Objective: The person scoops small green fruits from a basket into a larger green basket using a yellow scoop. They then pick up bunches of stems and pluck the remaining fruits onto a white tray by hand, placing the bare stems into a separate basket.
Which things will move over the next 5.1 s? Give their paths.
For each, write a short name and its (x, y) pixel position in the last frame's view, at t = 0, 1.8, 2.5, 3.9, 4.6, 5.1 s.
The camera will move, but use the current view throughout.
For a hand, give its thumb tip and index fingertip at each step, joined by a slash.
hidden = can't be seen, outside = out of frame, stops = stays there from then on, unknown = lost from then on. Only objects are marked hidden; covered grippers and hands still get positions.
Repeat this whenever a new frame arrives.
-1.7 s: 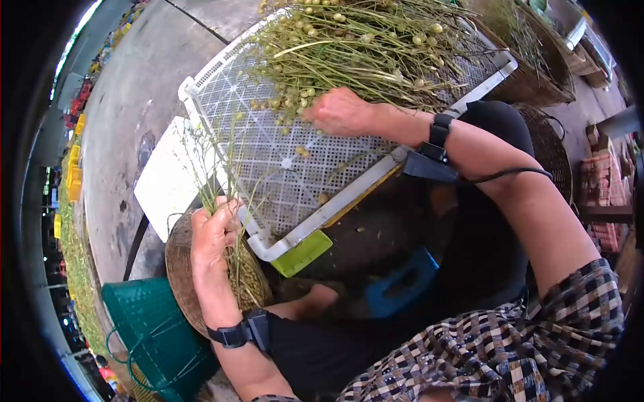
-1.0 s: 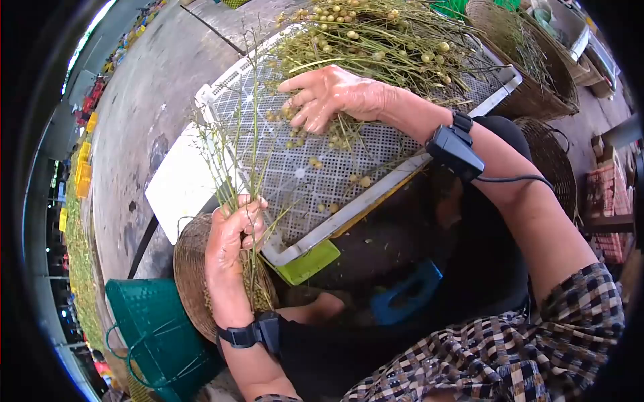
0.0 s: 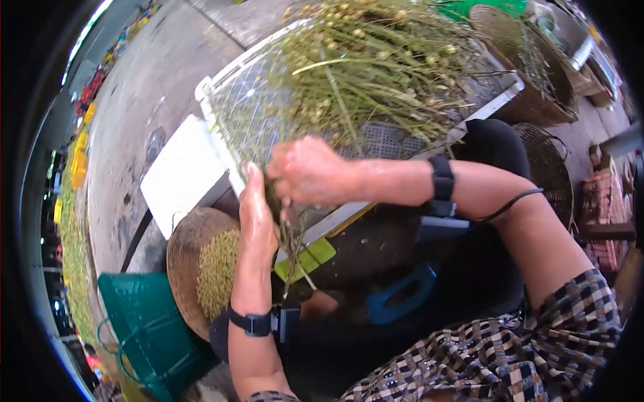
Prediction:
bunch of bare green stems: (274, 191) (226, 186) (220, 181) (211, 167) (237, 188) (226, 185)
left hand: (243, 163)/(277, 177) (236, 174)/(236, 180) (244, 173)/(240, 154) (238, 162)/(237, 150) (246, 174)/(250, 170) (230, 164)/(241, 164)
right hand: (284, 190)/(290, 181) (349, 2)/outside (298, 70)/(259, 61) (284, 99)/(281, 100) (130, 123)/(129, 110) (355, 118)/(360, 122)

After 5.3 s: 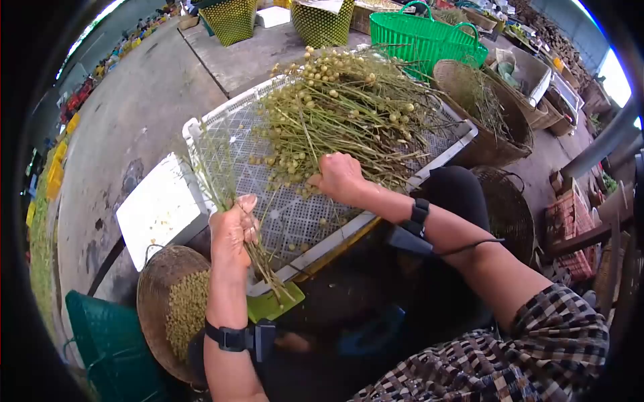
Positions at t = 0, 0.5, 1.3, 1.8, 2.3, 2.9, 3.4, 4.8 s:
bunch of bare green stems: (232, 209) (245, 215) (277, 241) (278, 240) (242, 231) (238, 231) (198, 241) (240, 217)
single long green stem: (313, 153) (282, 90) hidden hidden hidden hidden hidden hidden
left hand: (248, 193)/(249, 203) (257, 202)/(261, 210) (289, 240)/(290, 233) (291, 238)/(292, 230) (256, 224)/(261, 222) (247, 223)/(253, 221) (200, 220)/(204, 216) (249, 176)/(259, 181)
right hand: (313, 177)/(327, 176) (291, 148)/(300, 152) (334, 200)/(329, 196) (313, 189)/(299, 189) (316, 174)/(317, 169) (312, 172)/(317, 171) (297, 211)/(307, 210) (275, 241)/(272, 212)

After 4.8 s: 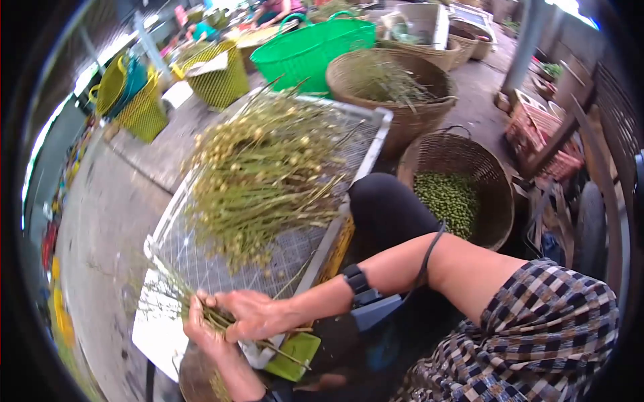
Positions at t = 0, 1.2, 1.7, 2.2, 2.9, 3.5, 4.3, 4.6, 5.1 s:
bunch of bare green stems: (212, 317) hidden hidden (379, 94) stops

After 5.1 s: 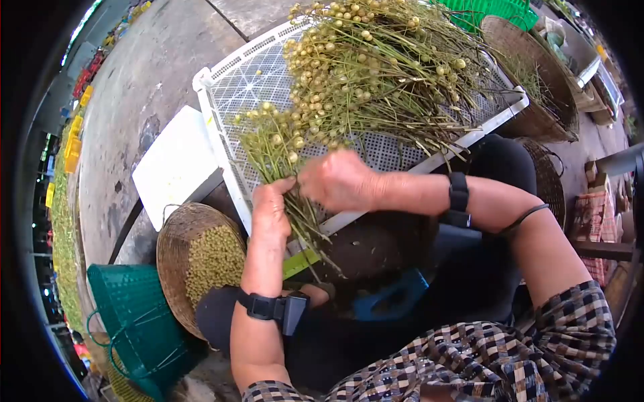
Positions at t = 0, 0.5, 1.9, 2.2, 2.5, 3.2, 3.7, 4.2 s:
bunch of stems with yellow-green fruits: (281, 179) (276, 188) (274, 183) (284, 181) (283, 183) (269, 182) (260, 187) (253, 191)
left hand: (293, 176)/(301, 175) (295, 201)/(282, 190) (299, 204)/(295, 194) (306, 212)/(305, 202) (297, 209)/(299, 204) (283, 202)/(288, 195) (263, 213)/(278, 204) (254, 215)/(269, 208)
right hand: (315, 187)/(314, 181) (357, 114)/(334, 104) (323, 110)/(319, 110) (306, 103)/(303, 101) (304, 107)/(305, 102) (294, 134)/(298, 137) (315, 136)/(304, 117) (315, 108)/(320, 116)

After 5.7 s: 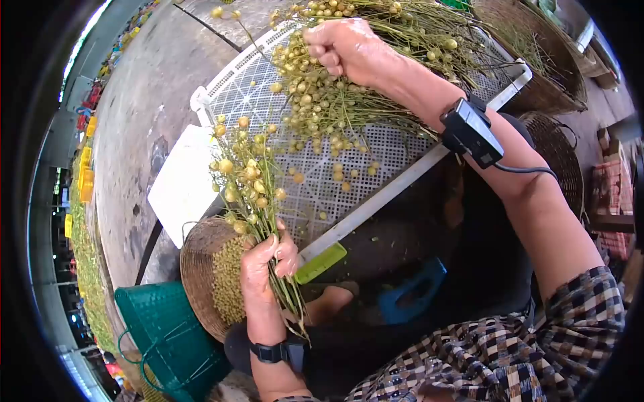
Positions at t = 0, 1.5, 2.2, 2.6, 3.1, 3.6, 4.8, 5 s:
bunch of stems with yellow-green fruits: (259, 211) (273, 200) (277, 200) (282, 194) (288, 207) (297, 206) (311, 204) (309, 203)
left hand: (268, 236)/(281, 223) (297, 216)/(297, 211) (299, 214)/(297, 209) (297, 203)/(300, 201) (290, 208)/(288, 198) (298, 213)/(298, 199) (323, 213)/(310, 200) (322, 213)/(313, 201)
right hand: (304, 38)/(313, 46) (307, 102)/(305, 107) (295, 97)/(298, 98) (298, 131)/(291, 133) (303, 143)/(309, 146) (291, 162)/(286, 153) (303, 179)/(287, 171) (304, 149)/(299, 153)

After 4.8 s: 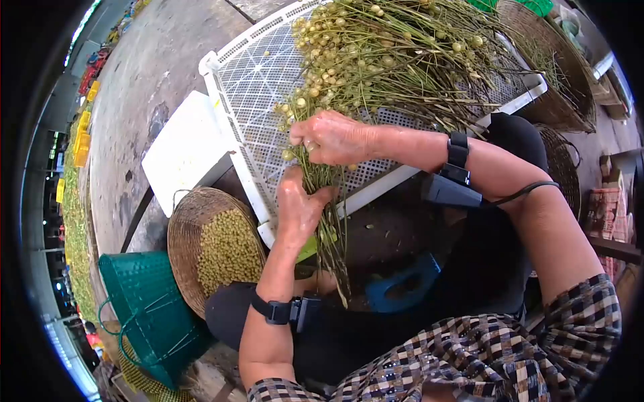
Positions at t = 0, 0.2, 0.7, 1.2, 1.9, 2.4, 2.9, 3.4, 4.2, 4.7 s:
bunch of stems with yellow-green fruits: (317, 178) (315, 177) (314, 168) (323, 168) (314, 171) (302, 177) (295, 172) (303, 169) (298, 164) (277, 158)
left hand: (328, 189)/(316, 174) (327, 189)/(319, 176) (327, 188)/(316, 170) (329, 190)/(320, 172) (317, 184)/(313, 175) (296, 175)/(299, 166) (288, 166)/(292, 160) (295, 168)/(296, 160) (304, 158)/(317, 152) (295, 171)/(296, 167)
right hand: (312, 151)/(296, 141) (317, 121)/(311, 124) (322, 122)/(317, 118) (303, 148)/(297, 142) (313, 93)/(310, 97) (327, 151)/(349, 146) (318, 147)/(321, 146) (324, 138)/(336, 145) (299, 154)/(324, 154) (307, 125)/(298, 105)

